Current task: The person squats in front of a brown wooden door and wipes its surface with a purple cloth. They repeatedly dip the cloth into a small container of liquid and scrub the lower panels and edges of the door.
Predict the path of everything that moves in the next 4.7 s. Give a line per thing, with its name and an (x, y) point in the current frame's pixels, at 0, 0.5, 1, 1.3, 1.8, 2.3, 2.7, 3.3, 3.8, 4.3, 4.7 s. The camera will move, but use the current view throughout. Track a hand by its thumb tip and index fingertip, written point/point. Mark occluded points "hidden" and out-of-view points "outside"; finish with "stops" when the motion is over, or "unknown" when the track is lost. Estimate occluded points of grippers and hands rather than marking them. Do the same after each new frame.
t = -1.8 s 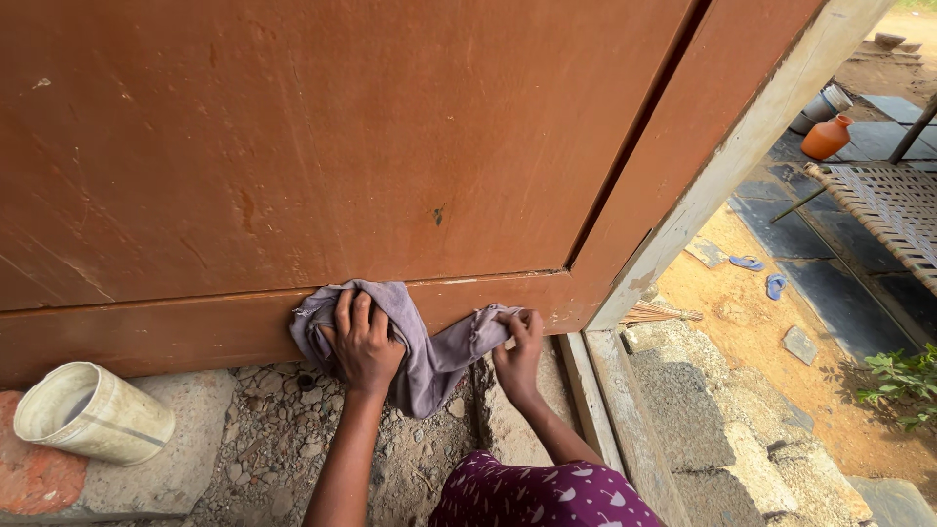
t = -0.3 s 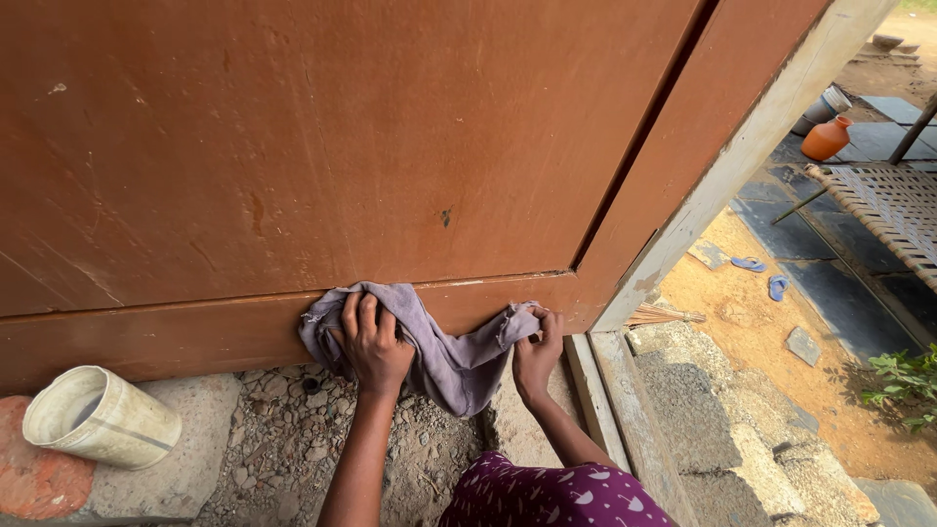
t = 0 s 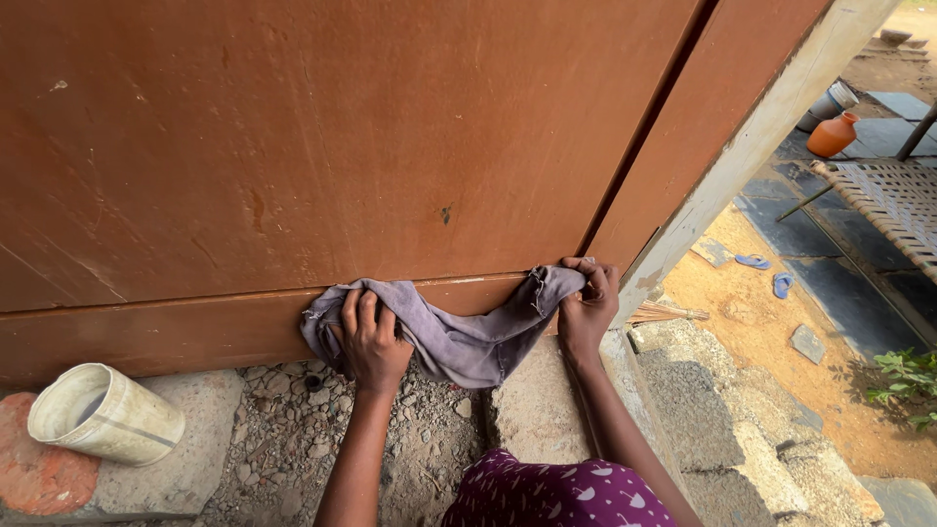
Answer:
purple cloth: (442, 337) (422, 345) (432, 344) (439, 335) (425, 351) (440, 338) (425, 353) (430, 333) (451, 336) (422, 342) (398, 352)
left hand: (397, 320)/(389, 304) (394, 318)/(386, 304) (394, 320)/(387, 303) (398, 315)/(388, 302) (397, 318)/(388, 305) (396, 319)/(388, 304) (395, 322)/(387, 307) (407, 327)/(398, 307) (448, 322)/(434, 308) (399, 323)/(389, 315) (343, 326)/(309, 317)
right hand: (564, 280)/(566, 268) (495, 314)/(507, 310) (558, 328)/(561, 318) (561, 336)/(565, 332) (496, 342)/(487, 330) (560, 329)/(549, 317) (476, 352)/(456, 351) (496, 335)/(499, 293) (493, 329)/(502, 287) (495, 324)/(498, 282) (496, 324)/(503, 277)

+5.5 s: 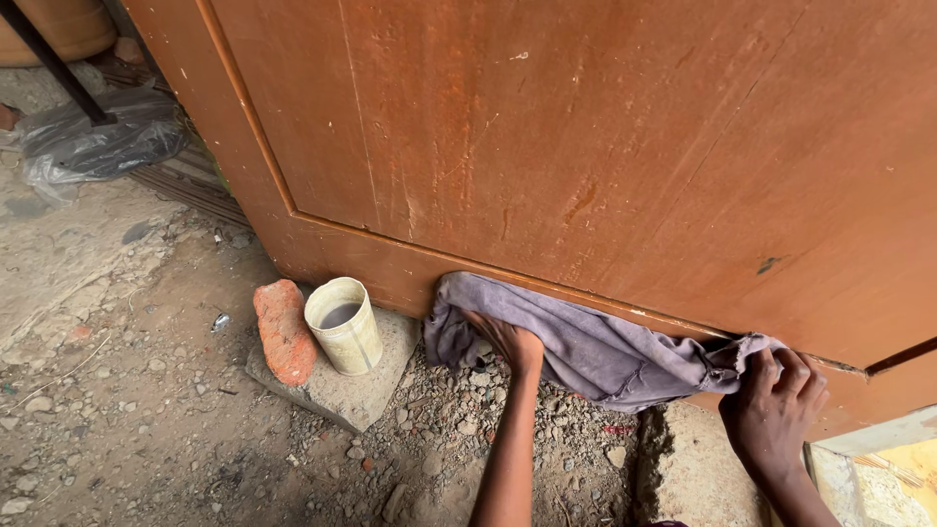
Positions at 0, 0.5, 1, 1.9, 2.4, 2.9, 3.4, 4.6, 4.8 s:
purple cloth: (589, 348) (636, 386) (587, 344) (606, 359) (633, 377) (618, 367) (612, 345) (556, 222) (561, 241)
left hand: (508, 302)/(486, 300) (568, 340)/(555, 325) (451, 265)/(444, 251) (514, 271)/(465, 261) (534, 299)/(532, 270) (525, 296)/(500, 286) (525, 265)/(499, 238) (552, 175)/(528, 88) (533, 211)/(539, 142)
right hand: (754, 382)/(764, 345) (745, 362)/(766, 343) (752, 363)/(763, 346) (753, 355)/(767, 343) (750, 361)/(770, 340) (756, 359)/(769, 348) (755, 360)/(766, 338) (585, 231)/(586, 181) (638, 225)/(638, 178)

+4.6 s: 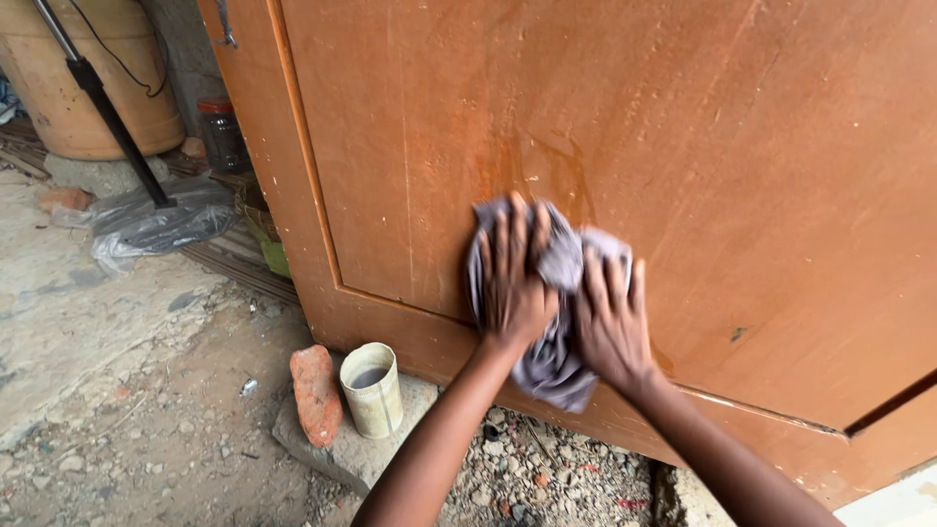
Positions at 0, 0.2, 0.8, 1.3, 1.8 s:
purple cloth: (559, 305) (564, 320) (511, 253) (653, 86) (631, 12)
left hand: (555, 268)/(536, 209) (541, 296)/(544, 244) (469, 245)/(435, 199) (476, 115)/(402, 69) outside
right hand: (582, 312)/(580, 272) (624, 307)/(621, 270) (562, 215)/(533, 150) outside outside

